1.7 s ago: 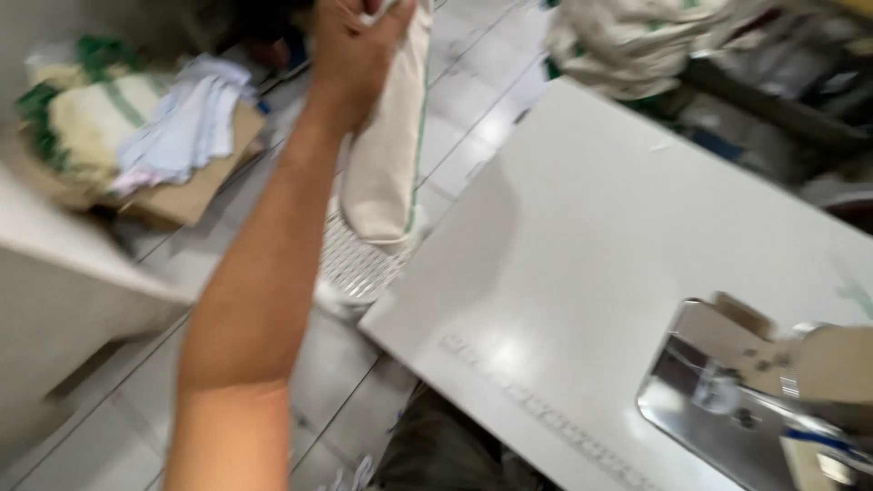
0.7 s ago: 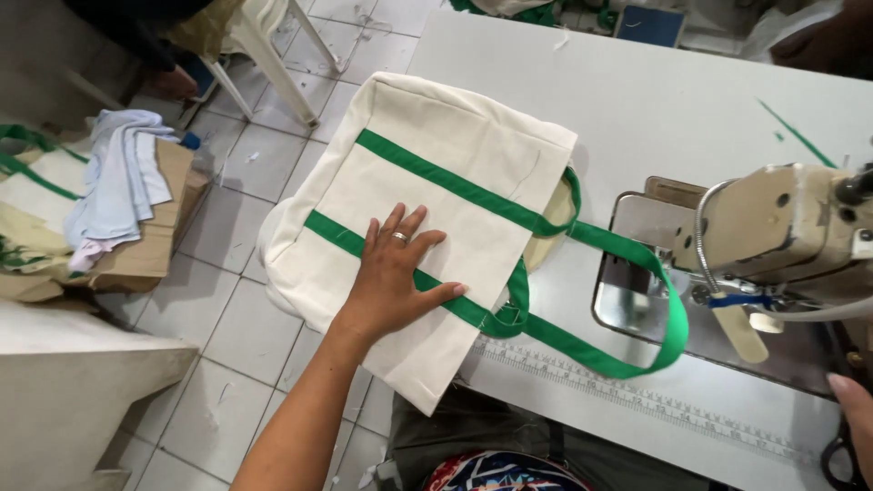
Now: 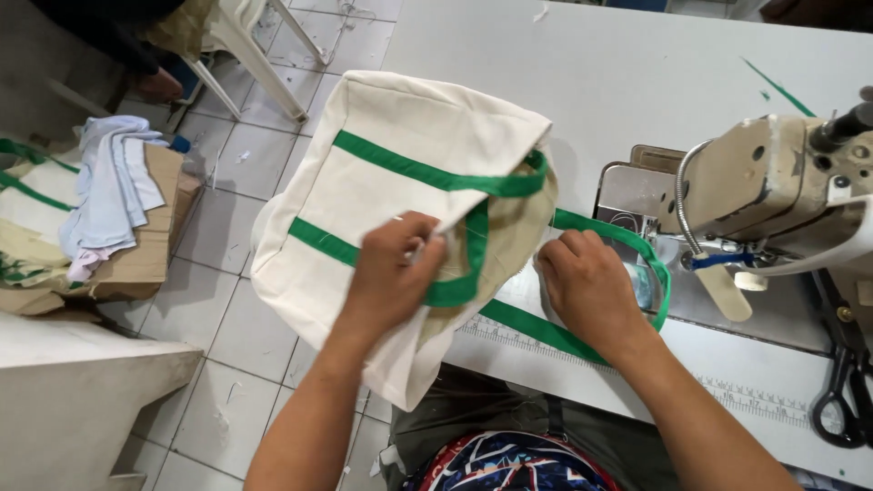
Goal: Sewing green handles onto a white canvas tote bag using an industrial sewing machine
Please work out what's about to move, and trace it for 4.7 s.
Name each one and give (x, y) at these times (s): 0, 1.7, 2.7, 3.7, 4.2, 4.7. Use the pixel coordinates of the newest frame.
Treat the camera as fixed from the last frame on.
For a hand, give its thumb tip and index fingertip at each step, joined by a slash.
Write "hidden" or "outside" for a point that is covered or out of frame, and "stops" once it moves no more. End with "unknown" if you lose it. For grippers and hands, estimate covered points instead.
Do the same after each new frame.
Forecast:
large black tailor's scissors: (842, 348) (842, 348) (842, 348) (688, 350) (627, 350) (733, 335)
left hand: (440, 242)/(441, 244) (445, 217)/(446, 222) (466, 246)/(457, 226) (526, 409)/(527, 405) (531, 418)/(532, 420) (482, 249)/(492, 218)
right hand: (543, 265)/(546, 265) outside (626, 462)/(623, 464) (704, 370)/(711, 372) (533, 393)/(553, 391) (727, 351)/(727, 335)

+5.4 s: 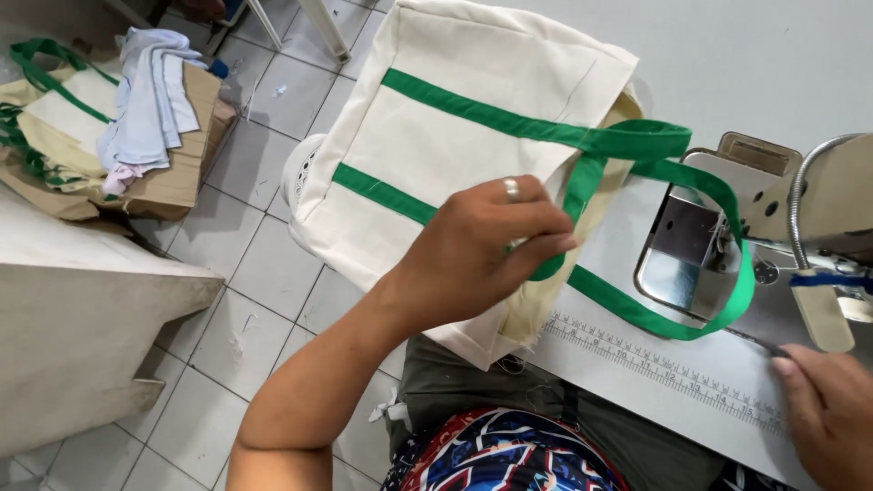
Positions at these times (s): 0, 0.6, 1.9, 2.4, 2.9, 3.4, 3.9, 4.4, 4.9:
white canvas tote bag with green handles: (457, 164) (486, 162) (457, 169) (451, 169) (458, 164) (471, 162) (497, 163) (422, 195) (436, 205)
large black tailor's scissors: (777, 352) (708, 304) (791, 339) outside stops
left hand: (570, 234)/(561, 242) (616, 261)/(609, 263) (526, 283)/(529, 297) (562, 325)/(537, 316) (543, 301)/(526, 279) (487, 218)/(491, 202) (371, 172)/(381, 165) (217, 196)/(226, 200) (311, 248)/(299, 236)
right hand: (779, 363)/(772, 353) (615, 266)/(622, 268) (800, 341)/(821, 335) (648, 328)/(638, 301) (562, 256)/(561, 263) (575, 456)/(575, 436) (610, 260)/(615, 239) (582, 155)/(585, 159) (566, 155)/(577, 175)

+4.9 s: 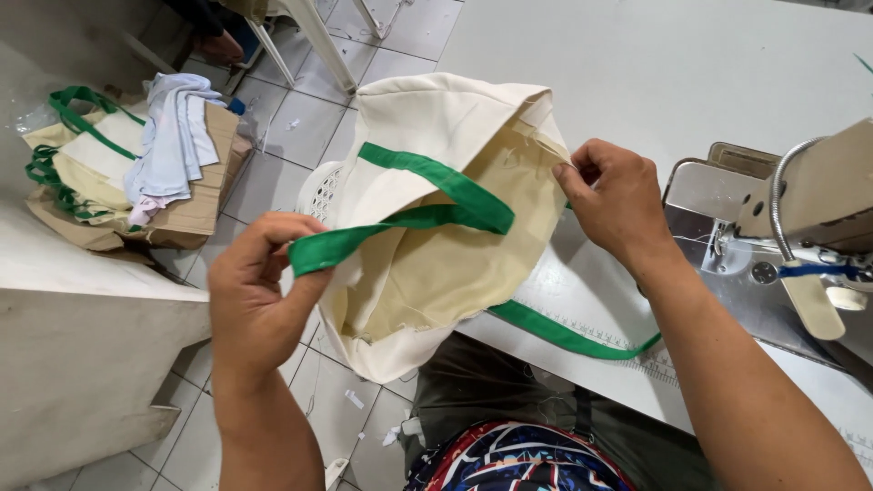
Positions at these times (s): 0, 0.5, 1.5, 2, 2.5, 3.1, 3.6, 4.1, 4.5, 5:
white canvas tote bag with green handles: (443, 218) (428, 210) (324, 242) (295, 394) (251, 181) (426, 226) (428, 252) (442, 273) (451, 255) (437, 263)
left hand: (333, 257)/(323, 246) (487, 352)/(480, 327) (138, 180)/(157, 160) (79, 359)/(116, 346) outside (510, 410)/(485, 406) (552, 279)/(520, 202) (543, 142)/(520, 104) (504, 97)/(503, 106) (366, 131)/(358, 107)
right hand: (562, 169)/(573, 187) (570, 180)/(576, 193) (456, 258)/(451, 246) (360, 286)/(357, 289) (332, 12)/outside (506, 241)/(498, 205) (601, 318)/(619, 310) (541, 302)/(570, 250) (489, 347)/(472, 335) (486, 424)/(499, 339)

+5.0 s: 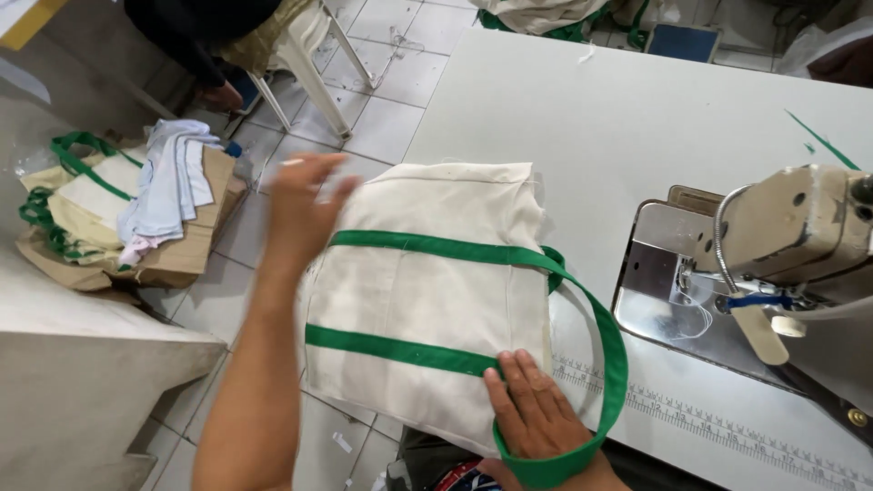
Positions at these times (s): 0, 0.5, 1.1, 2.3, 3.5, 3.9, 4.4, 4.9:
white canvas tote bag with green handles: (426, 300) (442, 308) (428, 294) (432, 291) outside (282, 485) (307, 443) (269, 407)
large black tailor's scissors: (843, 413) (843, 413) (726, 399) (870, 418) stops
left hand: (359, 178)/(352, 156) (526, 200)/(512, 213) (485, 257)/(481, 264) (515, 370)/(532, 342) outside outside (268, 483)/(277, 476) (256, 294)/(264, 284)
right hand: (476, 461)/(487, 373) (666, 457)/(661, 420) (619, 352)/(628, 350) (572, 355)/(584, 336) (346, 404)/(340, 383) (353, 390)/(353, 370) (358, 386)/(353, 377) (380, 444)/(380, 403)

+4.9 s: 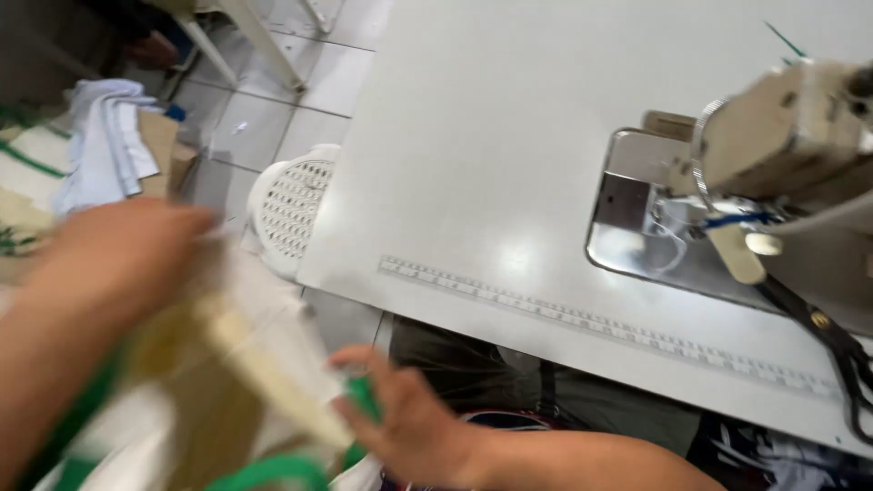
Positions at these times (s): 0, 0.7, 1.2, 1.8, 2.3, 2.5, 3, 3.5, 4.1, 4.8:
white canvas tote bag with green handles: (225, 382) (496, 339) (507, 335) (502, 334) (501, 329) (498, 330) (504, 329) (501, 336) (508, 331) (510, 333)
left hand: (198, 265)/(207, 254) (529, 200)/(548, 194) (568, 273)/(570, 278) (560, 268)/(570, 266) (497, 188)/(501, 181) (494, 154)/(510, 127) (572, 279)/(585, 276) (575, 269)/(577, 273) (573, 268)/(577, 263) (580, 265)/(565, 264)
right hand: (347, 405)/(343, 364) (620, 363)/(609, 325) (627, 353)/(616, 326) (626, 354)/(616, 324) (590, 314)/(606, 294) (587, 316)/(606, 295) (601, 301)/(604, 297) (608, 297)/(610, 302) (604, 301)/(604, 301) (609, 311)/(596, 301)

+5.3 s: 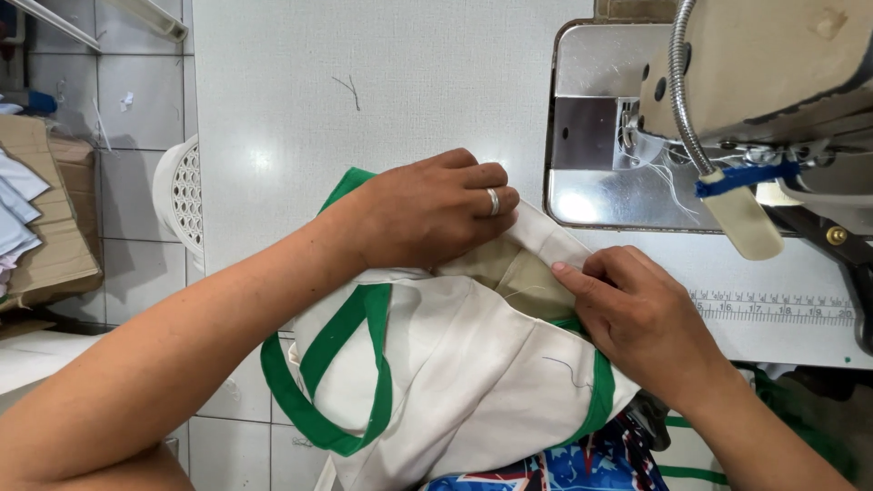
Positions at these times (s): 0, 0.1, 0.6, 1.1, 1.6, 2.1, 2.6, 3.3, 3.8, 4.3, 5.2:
white canvas tote bag with green handles: (457, 334) (456, 334) (456, 335) (461, 340) (462, 342) (467, 342) (469, 336) (487, 289) (493, 207) (471, 219) (425, 180)
left hand: (500, 225)/(494, 222) (491, 222)/(488, 221) (499, 223)/(503, 226) (517, 220)/(504, 224) (480, 222)/(495, 215) (507, 223)/(484, 242) (543, 282)/(528, 212) (593, 225)/(610, 148) unknown
right hand: (580, 291)/(554, 273) (583, 290)/(552, 268) (583, 288)/(551, 265) (584, 297)/(551, 266) (587, 299)/(551, 268) (591, 300)/(555, 268) (597, 300)/(568, 264) (663, 244)/(637, 225) (657, 223)/(646, 218) (644, 223)/(640, 242) (670, 171)/(676, 189)

